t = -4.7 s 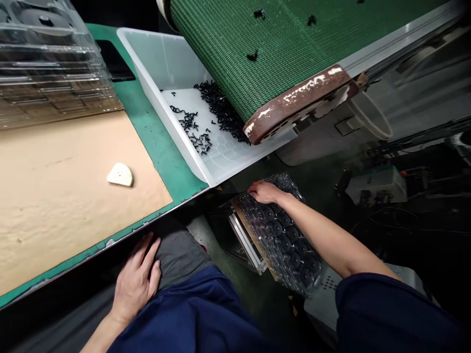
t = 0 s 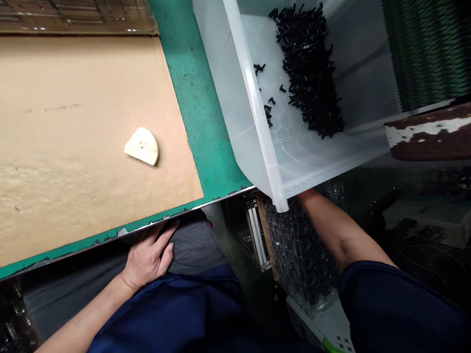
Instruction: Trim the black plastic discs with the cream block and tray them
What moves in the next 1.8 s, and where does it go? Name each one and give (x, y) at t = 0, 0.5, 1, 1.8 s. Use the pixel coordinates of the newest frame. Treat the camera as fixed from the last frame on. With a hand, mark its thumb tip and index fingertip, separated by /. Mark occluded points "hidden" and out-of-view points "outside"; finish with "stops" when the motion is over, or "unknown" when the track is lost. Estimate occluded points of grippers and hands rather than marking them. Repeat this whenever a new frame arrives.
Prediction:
left hand: (169, 242)/(178, 222) (169, 242)/(178, 222) (171, 242)/(179, 225) (179, 244)/(182, 234)

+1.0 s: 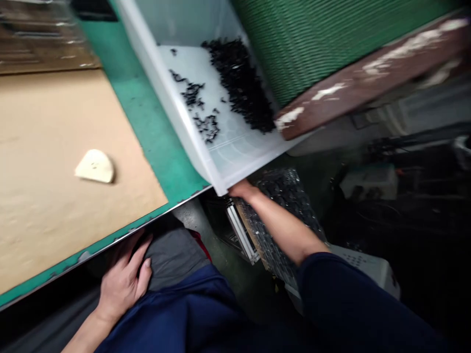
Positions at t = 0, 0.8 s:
left hand: (148, 258)/(152, 237) (158, 259)/(160, 247)
right hand: (210, 195)/(213, 189) (115, 291)/(88, 306)

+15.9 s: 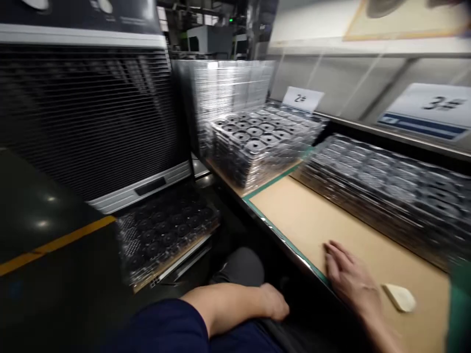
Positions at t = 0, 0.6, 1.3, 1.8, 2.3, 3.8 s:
right hand: (324, 252)/(320, 243) (326, 253)/(320, 244) (335, 254)/(330, 244) (444, 261)/(426, 253) (443, 265)/(429, 263) (440, 267)/(429, 264)

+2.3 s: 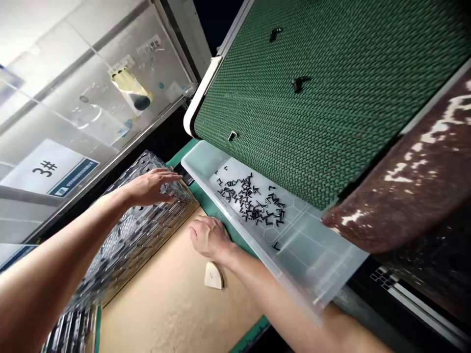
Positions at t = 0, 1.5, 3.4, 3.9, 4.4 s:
left hand: (174, 198)/(180, 177) (172, 198)/(185, 194) (198, 219)/(202, 215) outside outside

